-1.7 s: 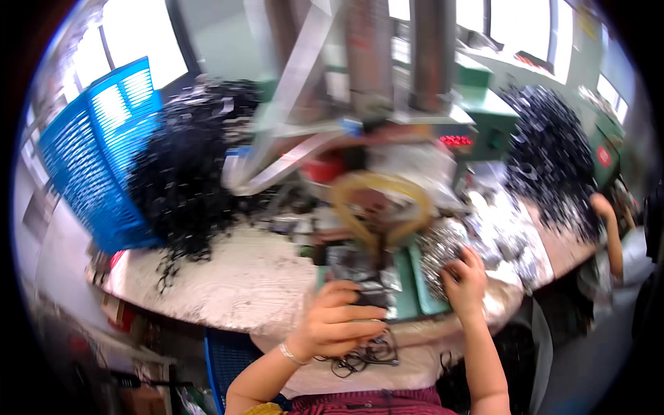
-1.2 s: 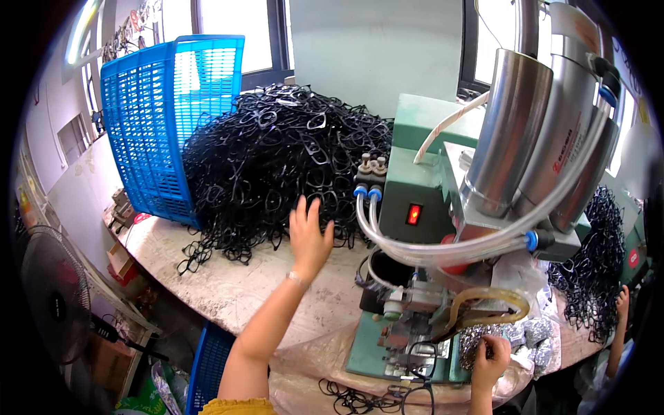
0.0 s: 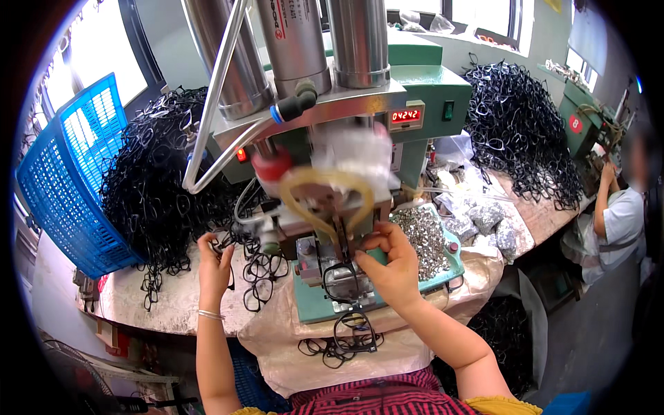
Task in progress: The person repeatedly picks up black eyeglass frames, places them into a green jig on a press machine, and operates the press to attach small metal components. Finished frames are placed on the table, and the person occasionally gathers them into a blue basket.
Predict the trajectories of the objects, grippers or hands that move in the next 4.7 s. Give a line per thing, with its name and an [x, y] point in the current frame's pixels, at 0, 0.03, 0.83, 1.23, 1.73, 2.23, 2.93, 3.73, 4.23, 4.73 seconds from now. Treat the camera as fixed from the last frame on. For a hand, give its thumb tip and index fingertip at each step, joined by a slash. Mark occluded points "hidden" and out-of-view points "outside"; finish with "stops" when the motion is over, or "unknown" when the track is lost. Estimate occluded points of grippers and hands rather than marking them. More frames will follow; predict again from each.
small black pressing tool: hidden hidden [342, 278] [224, 309] hidden hidden [333, 289] [224, 300] [192, 300] [271, 300]
black eyeglass frame: [224, 257] [224, 254] [350, 303] [349, 306] [349, 306] [349, 306] hidden hidden hidden hidden
black eyeglass frame: hidden hidden hidden hidden hidden [226, 258] [343, 299] [348, 306] stops
black eyeglass frame: hidden hidden hidden hidden hidden hidden [222, 303] [222, 303] [221, 299] [259, 294]
left hand: [230, 248]/[215, 235] [228, 245]/[212, 231] [346, 315]/[360, 309] [262, 317]/[250, 311] [264, 264]/[269, 260] [228, 258]/[231, 258] [335, 324]/[348, 313] [190, 325]/[179, 316] [214, 311]/[211, 305] [249, 282]/[255, 285]
right hand: [356, 255]/[365, 229] [355, 255]/[364, 230] [404, 253]/[406, 248] [451, 239]/[446, 233] [424, 239]/[424, 233] [382, 254]/[384, 243] [385, 259]/[386, 240] [444, 242]/[442, 234] [430, 244]/[431, 239] [364, 252]/[371, 226]

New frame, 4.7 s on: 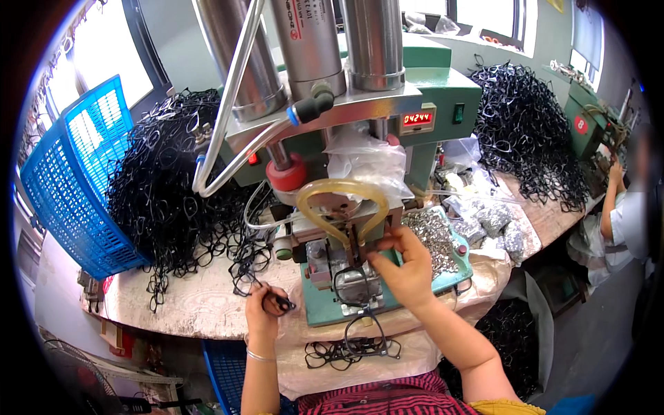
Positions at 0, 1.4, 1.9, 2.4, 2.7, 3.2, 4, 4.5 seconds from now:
small black pressing tool: [282, 304] hidden [231, 264] [298, 292] [301, 287] [398, 345] hidden hidden
black eyeglass frame: [270, 299] [361, 313] [361, 313] [361, 313] [361, 313] hidden hidden hidden
black eyeglass frame: [243, 276] [243, 276] [256, 284] [279, 289] [273, 289] [362, 308] stops
left hand: [260, 286]/[266, 289] [240, 321]/[240, 318] [249, 285]/[252, 276] [269, 279]/[273, 280] [251, 273]/[265, 274] [365, 297]/[377, 305] outside [234, 264]/[231, 262]
right hand: [376, 258]/[384, 233] [448, 250]/[450, 248] [433, 251]/[433, 243] [374, 263]/[379, 244] [360, 265]/[372, 233] [429, 257]/[433, 247] [423, 239]/[422, 233] [447, 279]/[449, 274]

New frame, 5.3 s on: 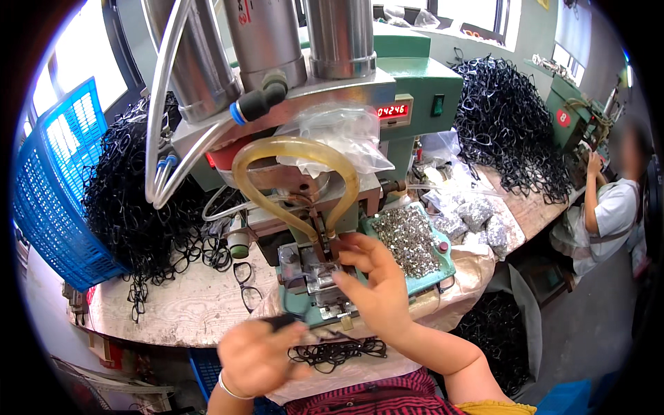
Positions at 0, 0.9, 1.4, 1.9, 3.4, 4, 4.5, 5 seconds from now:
small black pressing tool: [280, 323] hidden hidden hidden hidden hidden [271, 305] [320, 396]
black eyeglass frame: [311, 334] [339, 317] [339, 317] [339, 317] hidden hidden hidden hidden
black eyeglass frame: hidden hidden hidden [208, 276] [336, 319] [336, 319] [336, 319] hidden
black eyeglass frame: hidden hidden hidden hidden [201, 283] [196, 297] [256, 305] [301, 368]
left hand: [306, 361]/[281, 351] outside [215, 253]/[211, 252] [216, 273]/[218, 274] [147, 315]/[143, 300] [192, 286]/[194, 290] [244, 287]/[252, 289] [299, 328]/[312, 345]
right hand: [336, 275]/[344, 241] [409, 238]/[408, 232] [411, 243]/[411, 238] [365, 262]/[368, 246] [419, 234]/[416, 234] [443, 274]/[446, 268] [344, 264]/[354, 238] [348, 281]/[346, 247]

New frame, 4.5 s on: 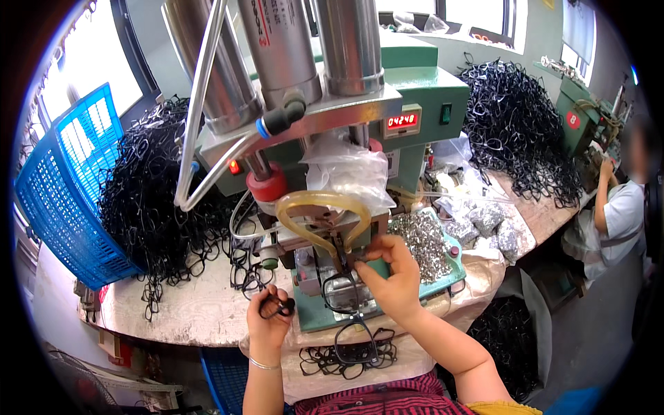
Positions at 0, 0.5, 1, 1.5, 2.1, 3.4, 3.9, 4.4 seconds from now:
small black pressing tool: [286, 306] [333, 392] [374, 350] [291, 305] [237, 266] [337, 296] hidden hidden
black eyeglass frame: [272, 305] [316, 364] [350, 317] [352, 319] [352, 319] hidden hidden hidden
black eyeglass frame: hidden hidden hidden [246, 294] [260, 287] [349, 318] [362, 319] [362, 319]
black eyeglass frame: hidden hidden hidden hidden hidden hidden [253, 264] [261, 293]
left hand: [261, 288]/[269, 290] [315, 326]/[327, 342] [356, 301]/[367, 314] outside [260, 292]/[261, 285] [358, 326]/[358, 316] [237, 268]/[235, 267] [259, 284]/[259, 284]
right hand: [359, 267]/[369, 242] [363, 283]/[362, 250] [403, 261]/[405, 253] [419, 243]/[418, 237] [408, 270]/[405, 263] [402, 244]/[404, 240] [434, 246]/[435, 244] [450, 276]/[451, 270]

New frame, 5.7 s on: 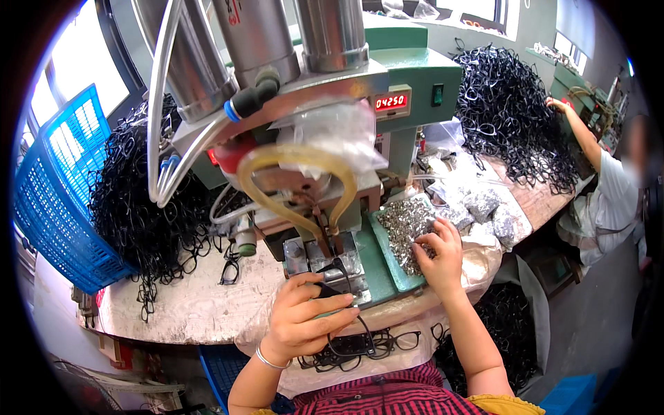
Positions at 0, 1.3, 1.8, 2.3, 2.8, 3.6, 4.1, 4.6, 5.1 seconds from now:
small black pressing tool: [330, 294] hidden [253, 280] [331, 293] [285, 329] [271, 303] [263, 286] [349, 302] [336, 304]
black eyeglass frame: hidden [220, 284] [231, 273] [345, 309] [344, 311] [344, 311] [344, 311] hidden hidden
black eyeglass frame: hidden hidden hidden hidden hidden [222, 282] [260, 291] [338, 302] [341, 309]
left hand: [345, 322]/[355, 313] [211, 269]/[213, 274] [234, 277]/[233, 275] [349, 322]/[356, 314] [310, 342]/[310, 337] [217, 273]/[219, 269] [253, 291]/[265, 288] [352, 341]/[357, 333] [348, 347]/[341, 332]
right hand: [416, 248]/[420, 241] [425, 263]/[425, 256] [346, 258]/[358, 226] [414, 247]/[417, 236] [420, 225]/[420, 222] [439, 254]/[439, 249] [352, 256]/[361, 232] [404, 247]/[403, 233] [386, 226]/[386, 221]

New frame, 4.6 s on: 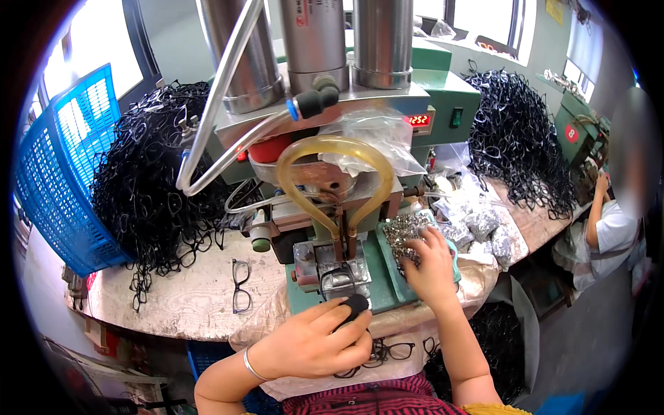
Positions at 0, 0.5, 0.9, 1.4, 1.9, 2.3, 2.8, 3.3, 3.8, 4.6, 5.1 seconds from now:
small black pressing tool: [354, 307] [341, 308] [311, 299] [276, 287] [247, 275] [271, 255] [332, 296] hidden hidden [257, 281] [334, 299]
black eyeglass frame: [241, 286] [241, 286] [241, 286] [226, 249] [235, 271] [253, 255] [350, 313] [351, 315] [351, 315] [351, 315] hidden
black eyeglass frame: hidden hidden hidden hidden hidden hidden hidden hidden [209, 264] [237, 283] [347, 314]
left hand: [354, 346]/[360, 337] [349, 351]/[344, 336] [240, 284]/[228, 274] [224, 249]/[222, 254] [224, 275]/[230, 268] [243, 272]/[245, 262] [345, 327]/[357, 315] [227, 282]/[215, 272] [217, 270]/[214, 267] [241, 280]/[244, 277] [349, 326]/[354, 317]
right hand: [406, 259]/[406, 245] [388, 238]/[389, 233] [432, 242]/[427, 237] [431, 257]/[432, 252] [354, 262]/[363, 240] [346, 267]/[355, 237] [410, 259]/[414, 253] [432, 243]/[430, 239] [444, 267]/[445, 261] [352, 264]/[363, 235] [408, 259]/[412, 246]

